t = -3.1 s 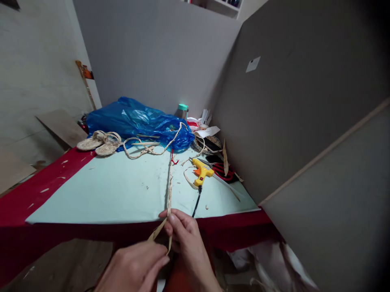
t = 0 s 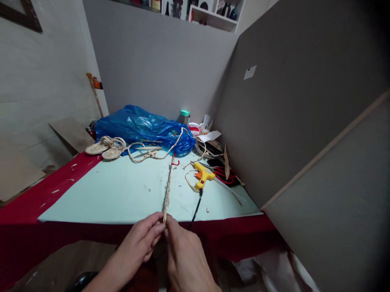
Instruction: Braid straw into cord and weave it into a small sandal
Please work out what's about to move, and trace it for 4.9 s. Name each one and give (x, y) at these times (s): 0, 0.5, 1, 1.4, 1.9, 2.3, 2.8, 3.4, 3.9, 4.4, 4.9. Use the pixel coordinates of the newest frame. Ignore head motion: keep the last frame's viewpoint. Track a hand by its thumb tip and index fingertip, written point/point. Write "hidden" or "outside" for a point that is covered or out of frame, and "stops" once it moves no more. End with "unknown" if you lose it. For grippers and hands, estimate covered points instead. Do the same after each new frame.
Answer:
braided straw cord: (168, 199) (169, 201) (166, 204) (166, 205) (166, 205) (169, 205) (171, 206) (166, 208) stops
left hand: (170, 222)/(167, 228) (167, 228)/(162, 244) (168, 229)/(161, 244) (161, 236)/(161, 249) (149, 262)/(163, 260) (160, 232)/(162, 229) (174, 235)/(173, 238) (170, 236)/(169, 238) (164, 238)/(162, 230) (156, 280)/(164, 287) (169, 238)/(173, 237)
right hand: (163, 239)/(156, 225) (177, 250)/(169, 248) (166, 251)/(162, 253) (162, 228)/(152, 241) (160, 232)/(153, 236) (167, 234)/(156, 234) (174, 248)/(165, 242) (169, 253)/(166, 252) (164, 239)/(157, 226) (164, 237)/(154, 245) (166, 241)/(157, 236)

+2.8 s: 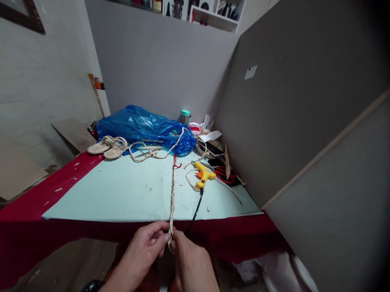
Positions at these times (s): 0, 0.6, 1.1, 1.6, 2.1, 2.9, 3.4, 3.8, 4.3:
braided straw cord: (172, 204) (168, 206) (167, 207) (169, 208) (169, 207) (171, 209) (167, 208) stops
left hand: (175, 233)/(175, 236) (171, 234)/(170, 236) (165, 236)/(163, 228) (157, 277)/(166, 284) (171, 236)/(175, 235) (172, 241)/(173, 244) (170, 245)/(171, 242) (159, 249)/(161, 247) (158, 286)/(174, 279)
right hand: (175, 246)/(166, 240) (171, 251)/(167, 250) (165, 237)/(159, 224) (165, 235)/(156, 243) (167, 239)/(159, 234) (174, 259)/(165, 252) (166, 245)/(159, 234) (163, 242)/(156, 250) (165, 245)/(157, 252)

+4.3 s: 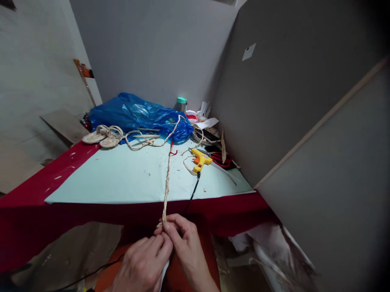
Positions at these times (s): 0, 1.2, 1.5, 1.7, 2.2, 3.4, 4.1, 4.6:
braided straw cord: (166, 192) (166, 192) (166, 191) (167, 189) (165, 190) (171, 176) (177, 174) (169, 164)
red string tie: (171, 151) (171, 151) (171, 151) (171, 151) (171, 151) (171, 151) (171, 151) (164, 143)
left hand: (160, 254)/(175, 248) (168, 224)/(159, 236) (166, 225)/(161, 236) (167, 225)/(164, 235) (155, 231)/(161, 240) (174, 208)/(189, 213) (176, 168)/(177, 172) (168, 149)/(167, 147)
right hand: (165, 220)/(158, 227) (168, 242)/(159, 246) unknown

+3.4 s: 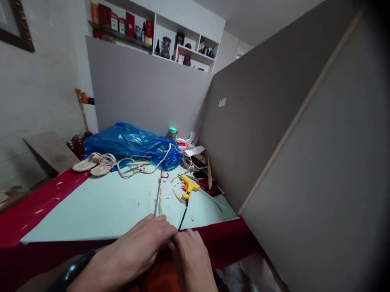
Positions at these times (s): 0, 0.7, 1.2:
braided straw cord: (160, 206) (167, 203) (159, 193)
red string tie: (163, 174) (163, 174) (155, 170)
left hand: (162, 240)/(176, 246) (165, 197)/(167, 201) (158, 177)/(158, 174)
right hand: (173, 241)/(170, 248) (176, 208)/(174, 208) (183, 188)/(183, 193)

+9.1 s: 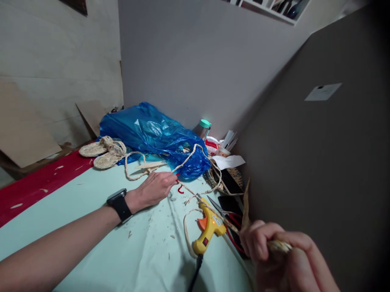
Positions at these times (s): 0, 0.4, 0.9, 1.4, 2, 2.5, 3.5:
braided straw cord: (204, 204) (213, 183) (203, 182) (204, 185) (205, 187) (206, 192) (209, 195)
red string tie: (179, 185) (185, 182) (178, 171) (176, 172) (178, 174) (174, 181) (175, 185)
left hand: (177, 185)/(176, 184) (182, 178)/(182, 182) (178, 172)/(178, 173) (175, 171)/(174, 174) (175, 176)/(176, 175) (178, 181)/(179, 178) (178, 183)/(179, 181)
right hand: (279, 230)/(269, 245) (284, 176)/(274, 185) (259, 180)/(250, 188) (267, 184)/(259, 190) (266, 183)/(257, 192) (267, 186)/(255, 194) (275, 185)/(263, 194)

